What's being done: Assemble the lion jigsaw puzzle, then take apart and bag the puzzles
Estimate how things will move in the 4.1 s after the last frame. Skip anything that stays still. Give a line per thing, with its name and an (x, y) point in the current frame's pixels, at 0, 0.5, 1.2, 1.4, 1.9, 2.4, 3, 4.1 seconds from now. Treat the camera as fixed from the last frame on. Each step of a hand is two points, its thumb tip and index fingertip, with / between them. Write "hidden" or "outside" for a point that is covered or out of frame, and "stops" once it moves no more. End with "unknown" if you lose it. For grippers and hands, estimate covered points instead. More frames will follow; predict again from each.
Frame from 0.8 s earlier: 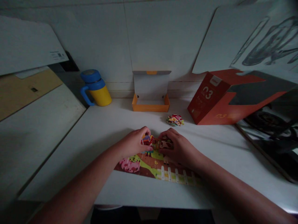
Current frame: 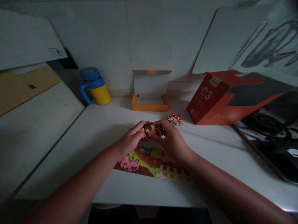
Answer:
bunch of colorful jigsaw pieces: (153, 130) (154, 131) (176, 113) (179, 115) (176, 117) stops
farm picture jigsaw puzzle: (155, 164) (155, 164) (155, 164) (155, 164) (155, 164) (158, 163) (154, 142) (158, 146)
bunch of pink pig jigsaw pieces: (129, 163) (129, 163) (129, 163) (129, 163) (129, 163) hidden hidden (127, 144)
left hand: (147, 134)/(153, 126) (148, 132)/(150, 123) (145, 128)/(144, 122) (147, 132)/(148, 128) (150, 146)/(151, 137) (152, 180)/(162, 149) (150, 165)/(158, 137) (129, 151)/(129, 139)
right hand: (151, 135)/(152, 128) (153, 134)/(156, 131) (176, 115)/(181, 112) (180, 113)/(182, 115) (178, 114)/(181, 120) (185, 111)/(188, 112) (168, 135)/(168, 132) (174, 145)/(179, 139)

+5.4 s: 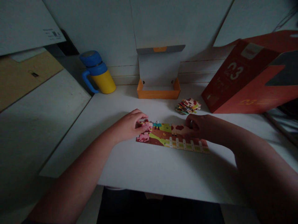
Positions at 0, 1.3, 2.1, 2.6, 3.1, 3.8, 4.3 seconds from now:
farm picture jigsaw puzzle: (165, 135) (165, 135) (165, 135) (165, 135) (165, 135) (171, 136) (172, 137)
bunch of pink pig jigsaw pieces: (144, 130) (142, 133) (141, 129) (144, 129) (147, 122) (156, 127) (155, 128)
left hand: (149, 127)/(149, 121) (144, 143)/(142, 133) (148, 137)/(143, 131) (153, 138)/(146, 132) (156, 126)/(149, 120) (161, 137)/(157, 124) (160, 138)/(157, 124)
right hand: (184, 134)/(189, 129) (182, 135)/(190, 129) (175, 128)/(178, 124) (159, 149)/(155, 135) (165, 150)/(166, 141) (171, 135)/(173, 130) (168, 137)/(169, 128)

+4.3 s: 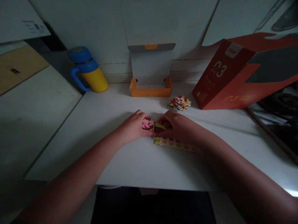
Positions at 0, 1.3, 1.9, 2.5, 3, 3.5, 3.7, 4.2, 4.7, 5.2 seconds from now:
farm picture jigsaw puzzle: (163, 133) (170, 131) (163, 132) (167, 125) (164, 125) (159, 124) (157, 123) (176, 115) (191, 138) (165, 133)
bunch of pink pig jigsaw pieces: (148, 125) (144, 118) (145, 117) (148, 123) (153, 134) (152, 131) hidden hidden hidden hidden
left hand: (153, 135)/(149, 122) (153, 125)/(146, 118) (154, 123)/(146, 118) (155, 117)/(149, 121) (163, 133)/(161, 131) (155, 115)/(158, 124) (158, 118)/(156, 119) (157, 125)/(151, 114) (160, 136)/(158, 126) (156, 140)/(154, 127)
right hand: (159, 134)/(161, 125) (164, 114)/(165, 111) (159, 143)/(156, 129) (165, 112)/(167, 114) (165, 108)/(172, 111) (156, 118)/(164, 113) (154, 120)/(157, 116) (174, 109)/(171, 115) (187, 141)/(184, 138) (161, 132)/(166, 126)

